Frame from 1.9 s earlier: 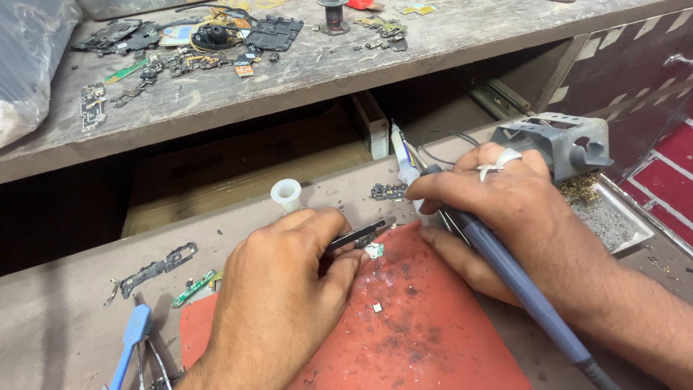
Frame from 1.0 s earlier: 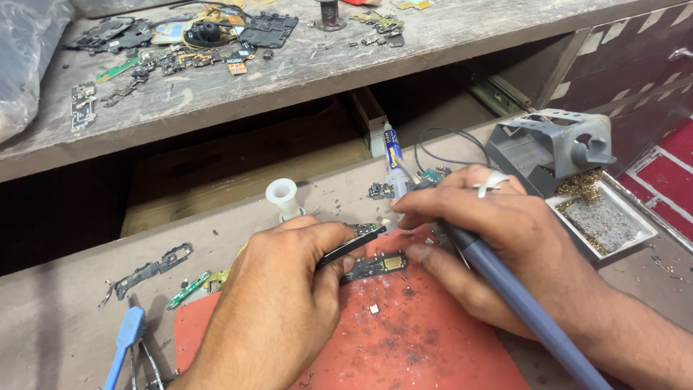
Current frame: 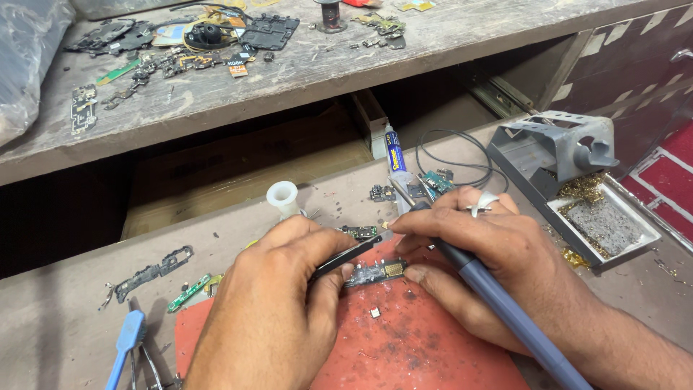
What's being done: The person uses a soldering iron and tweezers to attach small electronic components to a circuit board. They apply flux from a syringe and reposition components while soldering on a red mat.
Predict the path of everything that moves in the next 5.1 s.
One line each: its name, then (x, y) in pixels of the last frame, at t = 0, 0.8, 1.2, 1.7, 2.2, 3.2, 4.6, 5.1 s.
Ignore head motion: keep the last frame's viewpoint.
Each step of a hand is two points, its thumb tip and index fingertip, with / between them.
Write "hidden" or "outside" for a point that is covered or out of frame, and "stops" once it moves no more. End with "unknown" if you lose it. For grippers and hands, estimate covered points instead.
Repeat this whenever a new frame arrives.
metal tweezers: (344, 258) (369, 304) (372, 301) (343, 261) (360, 262) (363, 248) (358, 245) (357, 236)
left hand: (340, 275)/(350, 253) (374, 329)/(374, 302) (358, 319)/(370, 293) (355, 284)/(364, 266) (359, 278)/(369, 263) (368, 264)/(371, 252) (363, 267)/(370, 254) (363, 265)/(362, 254)
right hand: (416, 274)/(397, 228) (424, 263)/(410, 220) (423, 263)/(411, 217) (424, 265)/(411, 222) (428, 265)/(411, 222) (425, 266)/(410, 220) (418, 277)/(405, 231) (418, 277)/(399, 232)

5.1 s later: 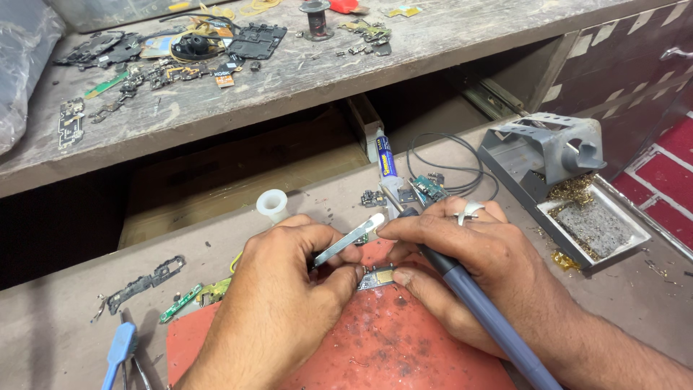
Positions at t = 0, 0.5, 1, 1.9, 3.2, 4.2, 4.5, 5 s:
blue soldering iron: (478, 302) (478, 302) (478, 301) (495, 295) (654, 236) (662, 235) (660, 233) (650, 232)
metal tweezers: (343, 243) (335, 236) (345, 244) (333, 231) (414, 218) (373, 141) (394, 175) (327, 214)
flux syringe: (388, 173) (388, 173) (388, 173) (388, 173) (402, 182) (403, 139) (397, 135) (343, 163)
left hand: (349, 272)/(348, 260) (344, 256)/(340, 251) (355, 266)/(349, 262) (355, 246)/(355, 245) (391, 248)/(418, 217) (396, 109)/(383, 15) (413, 157)/(392, 24) (342, 194)/(294, 34)
right hand: (403, 283)/(382, 238) (401, 280)/(385, 236) (403, 278)/(388, 233) (412, 249)/(399, 211) (600, 137)/(564, 90) (616, 137)/(570, 92) (608, 139)/(562, 95) (587, 144)/(549, 98)

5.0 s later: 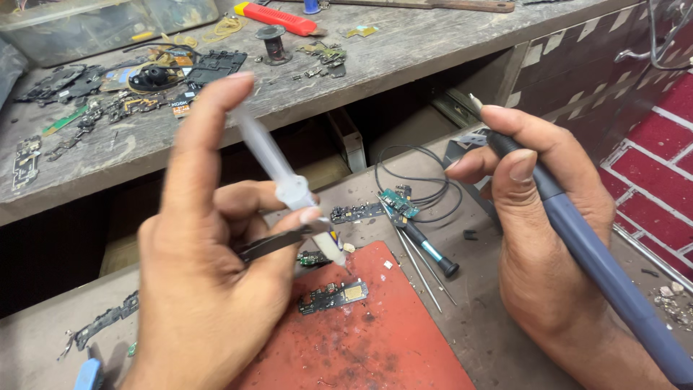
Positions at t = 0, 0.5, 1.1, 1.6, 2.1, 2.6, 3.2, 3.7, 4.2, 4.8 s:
metal tweezers: (276, 243) (263, 257) (287, 269) (295, 273) (300, 275) (306, 279) (306, 274) (305, 270) (289, 262) (294, 252)
flux syringe: (292, 191) (287, 205) (307, 212) (315, 215) (320, 219) (327, 221) (327, 217) (328, 216) (319, 208) (320, 193)
left hand: (295, 221)/(228, 76) (262, 251)/(228, 99) (276, 270)/(270, 114) (279, 268)/(282, 116) (276, 271)/(297, 120) (289, 266)/(309, 126) (282, 266)/(308, 124) (285, 265)/(305, 121) (280, 253)/(283, 106) (282, 239)/(280, 88)

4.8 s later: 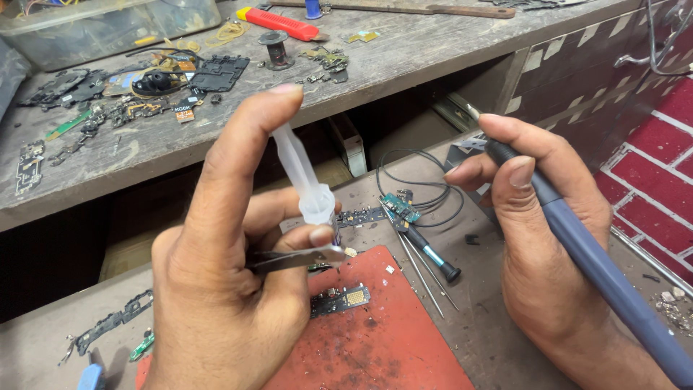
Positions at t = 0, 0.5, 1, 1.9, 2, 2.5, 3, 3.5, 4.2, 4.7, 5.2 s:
blue soldering iron: (581, 243) (602, 243) (614, 240) (567, 248) (567, 248) (564, 245) (538, 252) (531, 252) (518, 264) (498, 273) (462, 318)
metal tweezers: (290, 259) (372, 256) (395, 281) (329, 317) (329, 317) (325, 307) (328, 310) (332, 323) (296, 279) (279, 236) (289, 257)
flux syringe: (315, 202) (400, 192) (419, 268) (365, 235) stops
left hand: (279, 246)/(275, 98) (337, 233)/(395, 119) (369, 255)/(412, 213) (318, 324)/(327, 291) (314, 327)/(324, 294) (314, 318)/(327, 293) (316, 317)/(329, 294) (328, 315)/(332, 296) (305, 292)/(309, 259) (302, 261)/(301, 246) (313, 271)/(307, 259)
right hand: (516, 167)/(485, 127) (552, 154)/(519, 115) (570, 148)/(534, 114) (497, 190)/(466, 159) (495, 189)/(464, 162) (494, 189)/(466, 162) (445, 223)/(433, 204) (441, 225)/(435, 205) (424, 246)/(415, 227) (405, 257)/(393, 230) (374, 296)/(356, 269)

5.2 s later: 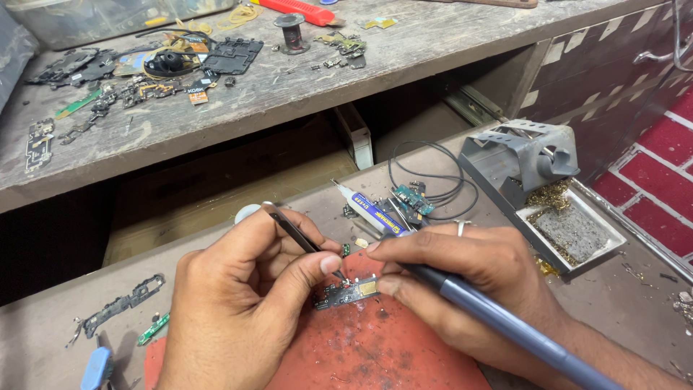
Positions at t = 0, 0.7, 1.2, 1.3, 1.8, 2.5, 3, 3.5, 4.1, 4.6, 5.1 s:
blue soldering iron: (482, 309) (450, 322) (449, 322) (449, 321) (447, 321) stops
metal tweezers: (303, 241) (305, 239) (308, 242) (307, 242) (305, 238) (307, 239) (294, 230) (301, 237) (299, 227) (328, 274) (324, 271)
left hand: (327, 256)/(322, 244) (330, 254)/(324, 243) (332, 257)/(326, 245) (332, 258)/(326, 246) (330, 258)/(323, 248) (333, 258)/(326, 251) (316, 247)/(314, 238) (324, 254)/(317, 247) (307, 249)/(309, 232) (333, 289)/(331, 273) (335, 285)/(336, 270)
right hand: (390, 284)/(373, 256) (387, 298)/(359, 267) (390, 299)/(356, 264) (389, 298)/(356, 266) (387, 298)/(363, 271) (393, 296)/(365, 269) (391, 298)/(366, 270) (393, 297)/(365, 270) (395, 299)/(366, 269) (389, 299)/(370, 273) (390, 302)/(364, 273)

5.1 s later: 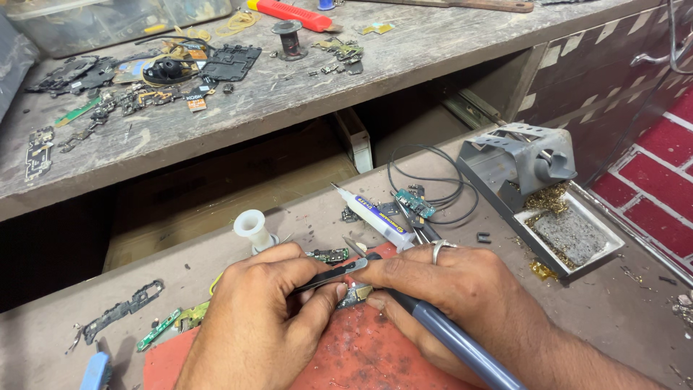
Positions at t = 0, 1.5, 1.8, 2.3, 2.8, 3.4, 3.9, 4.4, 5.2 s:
metal tweezers: (325, 277) (319, 291) (319, 292) (321, 292) (324, 298) (321, 282) stops
left hand: (336, 291)/(337, 276) (330, 316)/(345, 271) (332, 314)/(348, 268) (322, 315)/(353, 264) (313, 319)/(352, 273) (335, 298)/(335, 278) (334, 292)/(333, 278) stops

